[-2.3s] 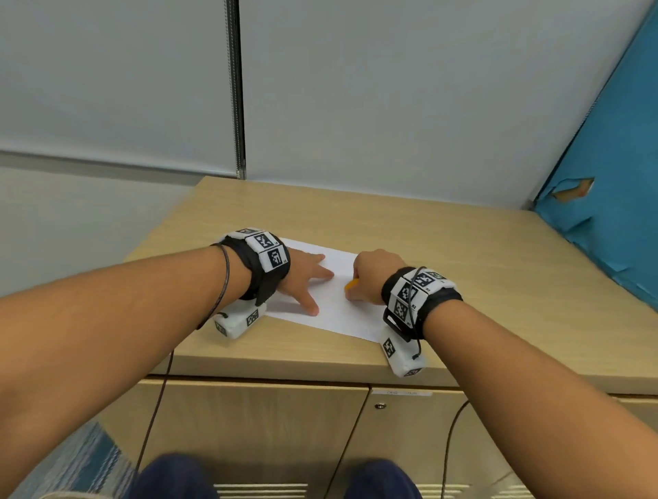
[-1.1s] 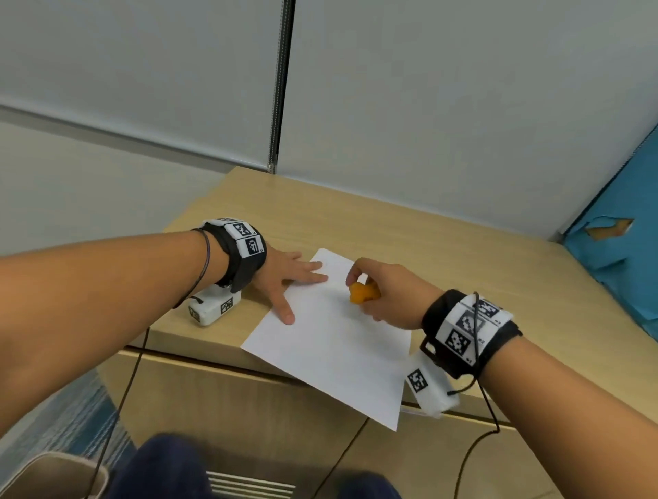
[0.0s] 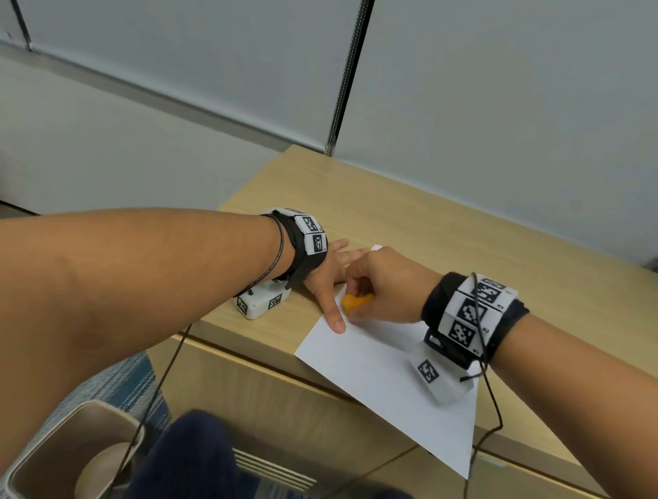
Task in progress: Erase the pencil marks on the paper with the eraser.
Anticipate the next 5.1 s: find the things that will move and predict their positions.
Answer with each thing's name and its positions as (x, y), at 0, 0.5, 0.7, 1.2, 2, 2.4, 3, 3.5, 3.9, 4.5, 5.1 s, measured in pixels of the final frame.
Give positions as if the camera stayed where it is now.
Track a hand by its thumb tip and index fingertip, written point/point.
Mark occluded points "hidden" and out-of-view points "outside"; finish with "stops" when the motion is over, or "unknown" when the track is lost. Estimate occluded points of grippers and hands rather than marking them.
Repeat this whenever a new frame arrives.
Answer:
orange eraser: (356, 302) (376, 277) (365, 295) (374, 284) (384, 306) (383, 304) (405, 282) (395, 277) (399, 278) (382, 288) (412, 312)
left hand: (338, 329)/(368, 278) (337, 328)/(376, 270) (335, 328)/(371, 272) (336, 328)/(377, 269) (334, 330)/(377, 269) (335, 330)/(378, 268) (352, 325)/(381, 269) (354, 329)/(387, 272) stops
right hand: (349, 305)/(358, 302) (368, 280)/(375, 277) (359, 302)/(367, 296) (368, 288)/(379, 285) (379, 318)/(382, 307) (378, 320)/(383, 308) (395, 286)/(405, 285) (388, 280)/(397, 280) (393, 280)/(403, 280) (375, 293)/(384, 290) (408, 317)/(418, 314)

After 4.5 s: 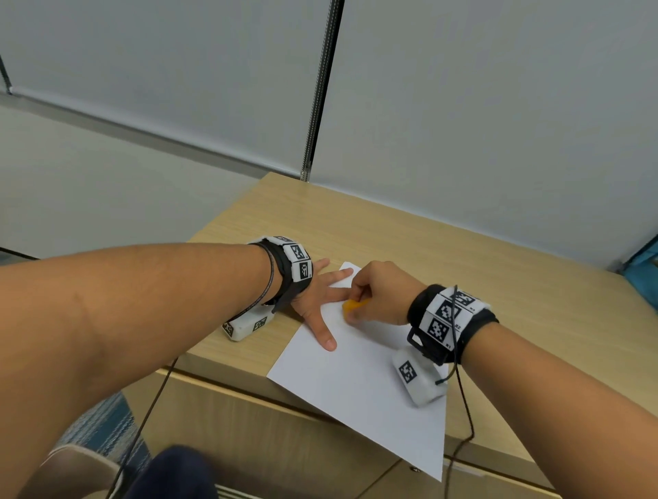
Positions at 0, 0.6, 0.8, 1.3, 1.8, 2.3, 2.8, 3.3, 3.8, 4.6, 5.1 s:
orange eraser: (354, 306) (383, 327) (366, 297) (370, 306) (382, 329) (384, 313) (387, 306) (387, 304) (386, 307) (412, 318) (409, 317)
left hand: (328, 348)/(359, 290) (329, 349)/(363, 287) (330, 348)/(361, 287) (330, 347)/(361, 287) (331, 349)/(363, 287) (333, 350)/(363, 286) (334, 350)/(363, 286) (332, 350)/(363, 286) (333, 352)/(362, 286) (331, 349)/(362, 286) (354, 346)/(385, 289)
right hand: (347, 311)/(356, 307) (379, 333)/(389, 328) (361, 303)/(372, 301) (366, 316)/(375, 311) (376, 337)/(384, 334) (379, 320)/(388, 319) (383, 308)/(391, 310) (385, 304)/(393, 308) (383, 307)/(391, 311) (404, 326)/(411, 321) (401, 326)/(409, 324)

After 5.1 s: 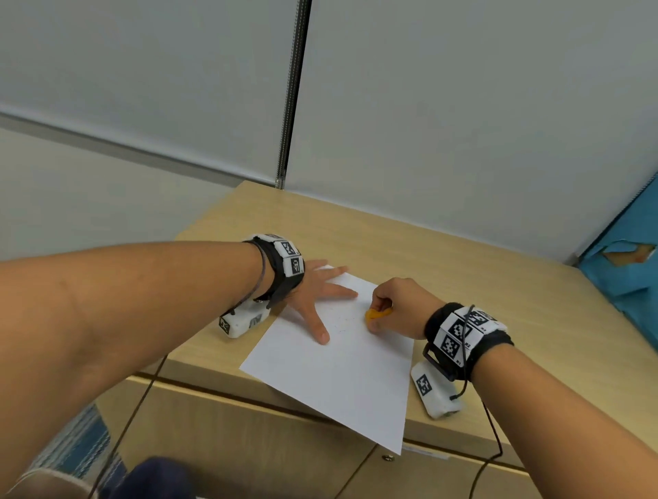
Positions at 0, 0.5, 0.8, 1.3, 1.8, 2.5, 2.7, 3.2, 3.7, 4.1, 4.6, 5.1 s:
orange eraser: (376, 313) (353, 307) (357, 304) (369, 307) (375, 316) (375, 336) (376, 316) (376, 341) (373, 339) (375, 332) (374, 316) (375, 312)
left hand: (324, 342)/(355, 288) (334, 355)/(360, 302) (335, 358)/(364, 301) (334, 354)/(365, 293) stops
right hand: (369, 321)/(377, 319) (349, 311)/(357, 310) (353, 315)/(358, 308) (365, 318)/(372, 312) (370, 324)/(376, 320) (369, 351)/(377, 342) (371, 320)/(378, 319) (371, 356)/(375, 344) (367, 354)/(373, 342) (371, 345)/(377, 334) (367, 329)/(373, 322) (366, 323)/(374, 316)

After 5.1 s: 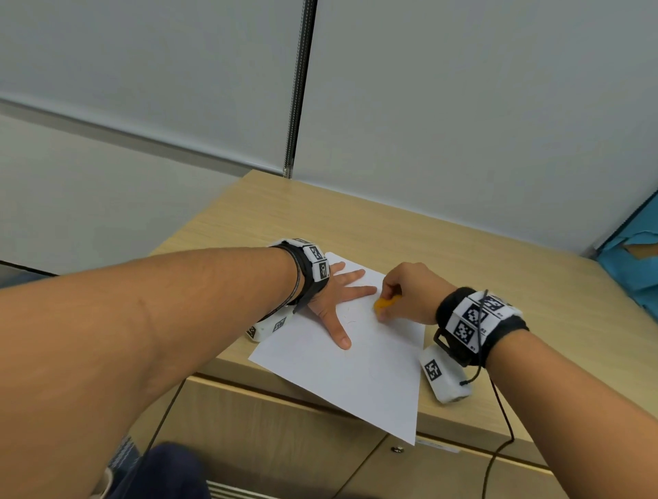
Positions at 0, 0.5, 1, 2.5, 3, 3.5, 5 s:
orange eraser: (386, 303) (385, 306) (395, 303) (416, 320) (413, 316) (422, 322) (408, 322)
left hand: (343, 345)/(372, 285) (343, 346)/(373, 284) (343, 347)/(373, 285) (344, 347)/(373, 285) (344, 347)/(373, 285) (348, 345)/(379, 286) (385, 367)/(410, 297)
right hand: (376, 314)/(384, 307) (377, 317)/(387, 311) (388, 310)/(401, 308) (407, 329)/(419, 326) (404, 326)/(415, 323) (414, 324)/(428, 331) (399, 320)/(413, 320)

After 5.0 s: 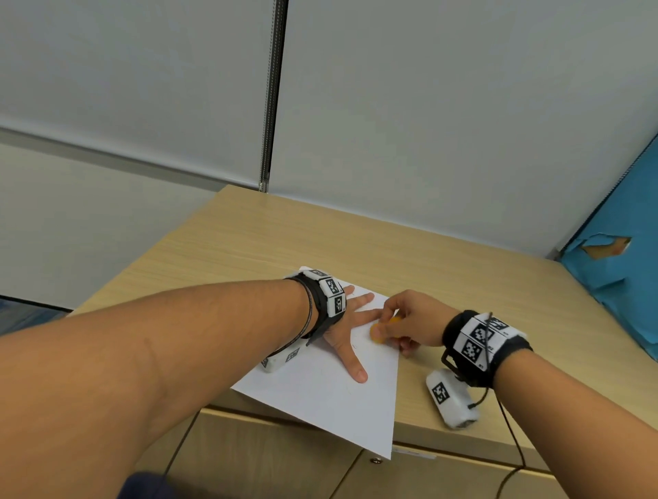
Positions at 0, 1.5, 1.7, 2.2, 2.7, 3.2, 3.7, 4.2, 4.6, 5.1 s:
white sheet of paper: (324, 352) (324, 352) (324, 352) (324, 352) (329, 355) (328, 345) (325, 339) (318, 319) (325, 324) (325, 324)
orange eraser: (381, 331) (377, 320) (375, 328) (377, 313) (397, 329) (395, 330) (392, 328) (375, 331) (370, 348) (368, 357)
left hand: (360, 378)/(384, 306) (339, 372)/(372, 304) (339, 371)/(372, 303) (339, 371)/(375, 305) (342, 377)/(371, 303) (377, 461)/(406, 391) (323, 385)/(353, 326) (311, 368)/(350, 314) (348, 383)/(374, 330) (346, 388)/(375, 327)
right hand: (372, 331)/(387, 329) (368, 318)/(383, 318) (365, 324)/(381, 323) (367, 311)/(381, 314) (393, 324)/(397, 329) (394, 324)/(389, 320) (389, 324)/(384, 310) (366, 339)/(381, 332) (357, 360)/(362, 345) (359, 373)/(368, 358)

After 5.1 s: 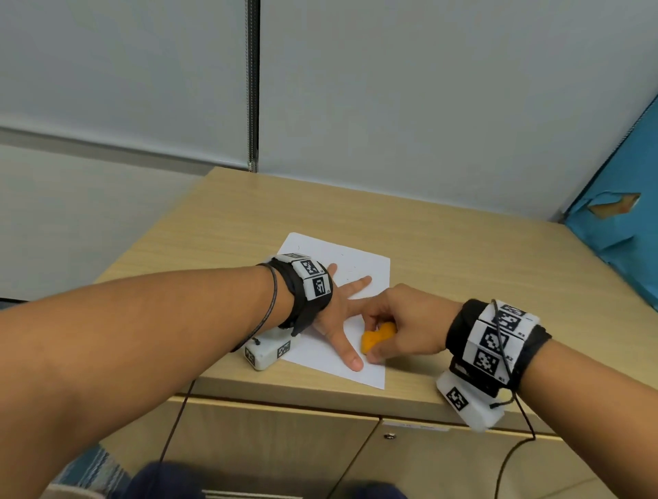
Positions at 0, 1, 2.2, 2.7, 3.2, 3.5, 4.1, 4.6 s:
orange eraser: (376, 336) (375, 333) (378, 302) (361, 326) (365, 302) (357, 305) (349, 320) (344, 314)
left hand: (355, 369)/(380, 305) (354, 367)/(378, 296) (327, 363)/(369, 288) (328, 360)/(368, 289) (350, 353)/(365, 292) (329, 359)/(364, 290) (329, 361)/(363, 291) (332, 364)/(359, 295)
right hand: (367, 353)/(377, 338) (367, 354)/(376, 336) (365, 312)/(378, 307) (355, 339)/(367, 328) (353, 312)/(367, 305) (346, 318)/(360, 310) (336, 334)/(350, 324) (332, 323)/(347, 315)

